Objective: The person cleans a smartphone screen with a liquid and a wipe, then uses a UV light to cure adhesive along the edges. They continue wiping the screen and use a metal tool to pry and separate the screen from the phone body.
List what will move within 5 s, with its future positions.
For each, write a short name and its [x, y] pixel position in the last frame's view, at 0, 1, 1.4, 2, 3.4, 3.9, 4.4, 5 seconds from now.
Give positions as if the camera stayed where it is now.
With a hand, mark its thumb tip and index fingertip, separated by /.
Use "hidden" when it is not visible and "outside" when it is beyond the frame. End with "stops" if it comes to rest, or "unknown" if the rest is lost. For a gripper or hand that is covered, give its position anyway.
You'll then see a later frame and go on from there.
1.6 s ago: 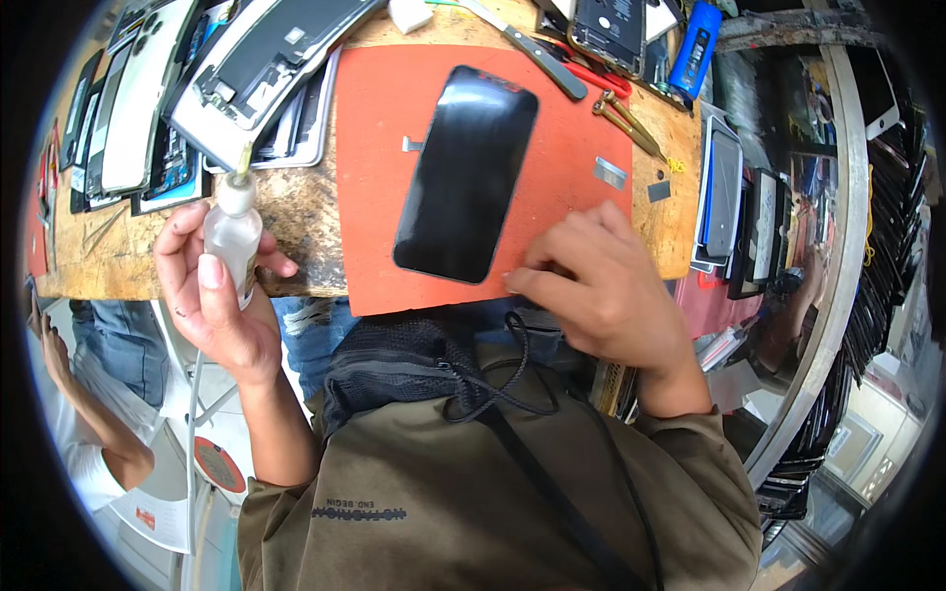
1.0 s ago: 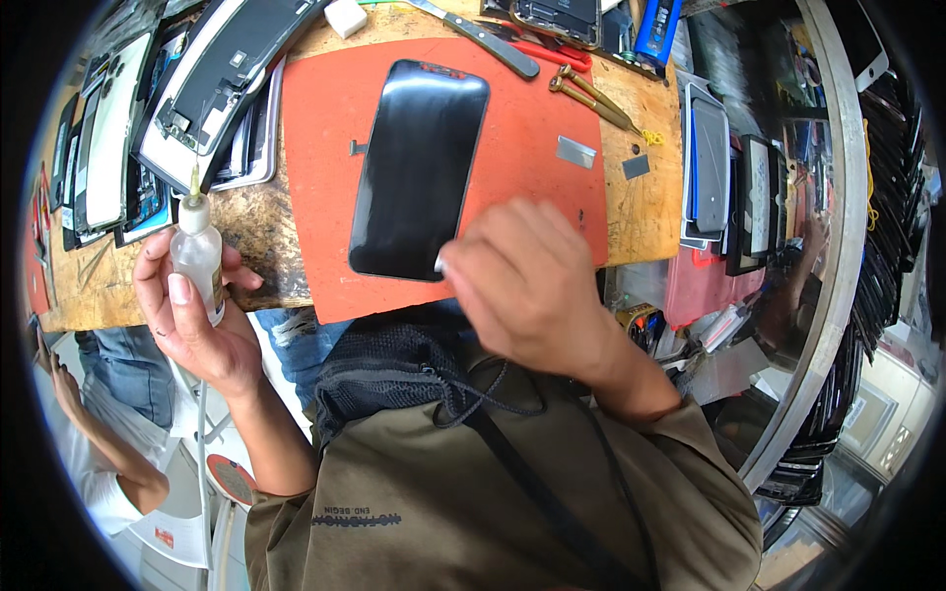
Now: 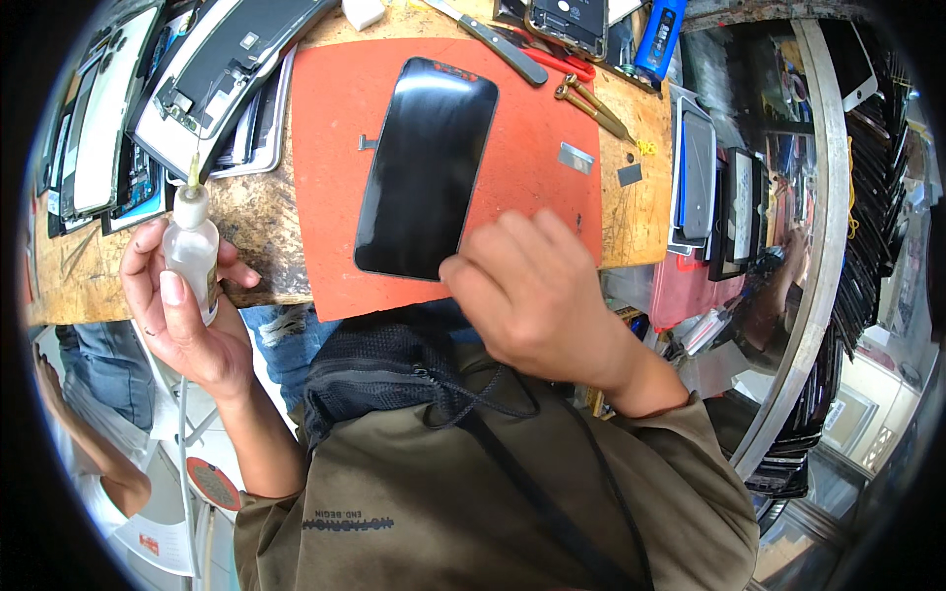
clear needle-tip squeeze bottle: [189, 253] [193, 251] [191, 250] [190, 252] [198, 254] [312, 360] [313, 370] [167, 226]
small white cleaning wipe: hidden hidden hidden hidden hidden [513, 205] [460, 245] [449, 289]
left hand: [163, 277]/[156, 218] [165, 275]/[158, 218] [163, 276]/[157, 219] [162, 276]/[156, 220] [171, 275]/[156, 223] [343, 364]/[302, 327] [343, 373]/[299, 337] [143, 255]/[139, 197]
right hand: [468, 296]/[470, 280] [479, 273]/[471, 259] [473, 294]/[471, 274] [474, 282]/[467, 264] [466, 290]/[464, 281] [512, 216]/[516, 190] [466, 264]/[472, 241] [473, 283]/[456, 278]

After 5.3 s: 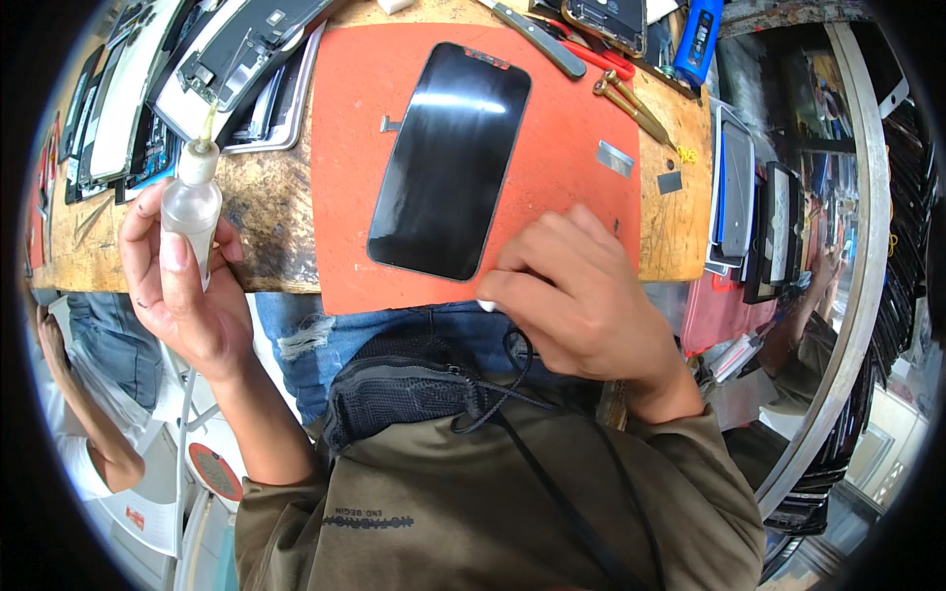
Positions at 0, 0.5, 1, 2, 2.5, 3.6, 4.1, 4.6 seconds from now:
small white cleaning wipe: [486, 304] [485, 301] [479, 303] [464, 287] [503, 271] [482, 262] [478, 258] [480, 245]
right hand: [509, 304]/[494, 294] [507, 302]/[490, 288] [502, 301]/[488, 293] [489, 284]/[471, 275] [512, 278]/[508, 260] [498, 268]/[491, 254] stops

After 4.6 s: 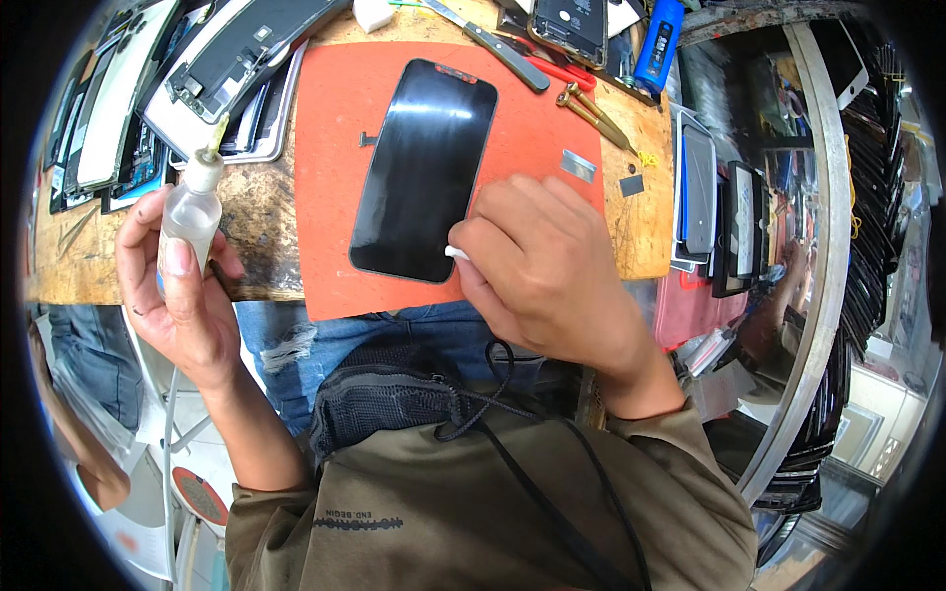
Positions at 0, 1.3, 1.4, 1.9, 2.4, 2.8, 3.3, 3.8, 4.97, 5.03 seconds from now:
clear needle-tip squeeze bottle: [191, 220] [278, 307] [302, 325] [311, 341] [196, 233] [180, 234] [185, 229] [188, 227] [189, 238] [191, 236]
small white cleaning wipe: [455, 253] [512, 220] [509, 222] [476, 244] [442, 278] [449, 250] [444, 266] [444, 276] [507, 157] [496, 171]
left hand: [169, 241]/[158, 189] [297, 316]/[264, 264] [328, 332]/[301, 282] [336, 352]/[312, 307] [188, 244]/[167, 198] [160, 244]/[148, 199] [167, 235]/[152, 192] [172, 236]/[159, 192] [178, 245]/[161, 201] [178, 245]/[161, 201]
right hand: [470, 271]/[469, 258] [511, 233]/[515, 202] [509, 238]/[513, 208] [477, 263]/[481, 239] [460, 272]/[458, 257] [462, 255]/[463, 246] [458, 273]/[463, 258] [458, 280]/[463, 274] [512, 145]/[520, 138] [497, 170]/[504, 160]

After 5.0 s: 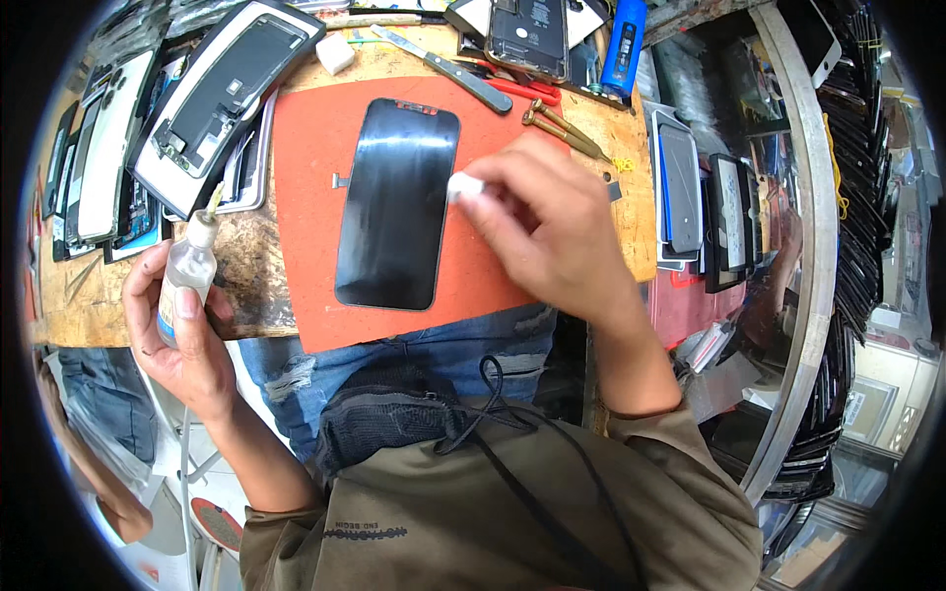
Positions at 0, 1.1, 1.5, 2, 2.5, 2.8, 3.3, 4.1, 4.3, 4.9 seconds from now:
clear needle-tip squeeze bottle: [189, 275] [157, 299] [154, 296] [166, 286] [167, 277] [167, 274] [171, 272] stops
small white cleaning wipe: [464, 188] [516, 119] [443, 128] [424, 225] [431, 242] [432, 245] [434, 260] [424, 277] [427, 273] [450, 304]
left hand: [177, 284]/[158, 244] [132, 313]/[133, 267] [129, 310]/[129, 266] [139, 303]/[138, 260] [143, 296]/[141, 250] stops
right hand: [465, 187]/[471, 177] [515, 126]/[519, 117] [444, 151]/[454, 138] [437, 227]/[440, 204] [446, 269]/[441, 254] [442, 271]/[441, 257] [444, 274]/[443, 265] [436, 285]/[435, 276] [437, 288]/[435, 278] [461, 307]/[452, 296]

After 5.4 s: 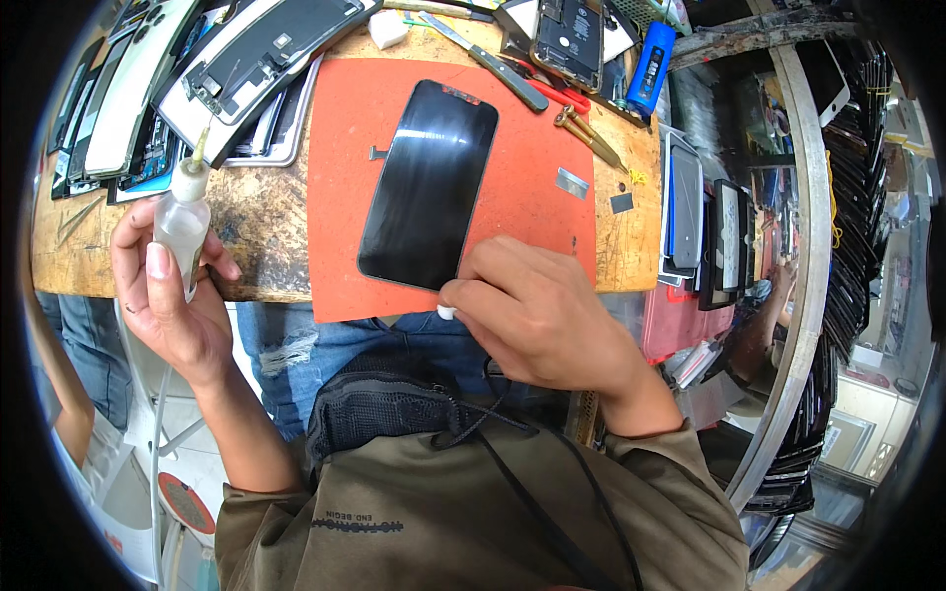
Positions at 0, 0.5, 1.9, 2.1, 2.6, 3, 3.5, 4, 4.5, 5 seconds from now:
clear needle-tip squeeze bottle: [182, 230] hidden hidden [186, 232] [185, 233] [185, 231] [176, 232] [155, 231] [281, 362] [295, 362]
small white cleaning wipe: [446, 312] [444, 302] [445, 301] [464, 299] [452, 306] [448, 299] [458, 284] [468, 269] [468, 307] [570, 180]
right hand: [466, 306]/[454, 295] [461, 303]/[450, 289] [465, 303]/[454, 289] [477, 302]/[470, 287] [478, 307]/[466, 293] [476, 304]/[465, 292] [495, 288]/[491, 279] [453, 274]/[473, 254] [465, 323]/[483, 300] [578, 176]/[572, 178]

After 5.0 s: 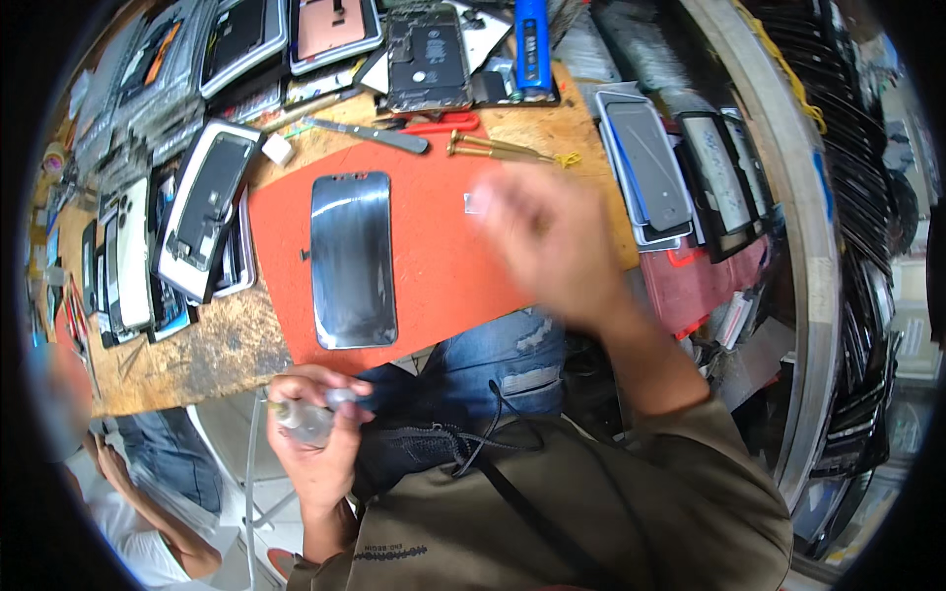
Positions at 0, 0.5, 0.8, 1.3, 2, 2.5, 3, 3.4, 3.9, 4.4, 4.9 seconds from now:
clear needle-tip squeeze bottle: [309, 421] [246, 413] [323, 415] [358, 389] stops
blue electric tool with thin metal rod: [532, 44] [568, 57] [565, 356] [537, 431] [530, 435] stops
left hand: [351, 401]/[316, 397] [282, 382]/[259, 378] [357, 388]/[326, 362] [385, 366]/[339, 313] [388, 361]/[330, 304] stops
right hand: [483, 196]/[487, 198] [538, 28]/[573, 29] [567, 347]/[531, 280] [529, 424]/[478, 387] [524, 427]/[473, 395] stops

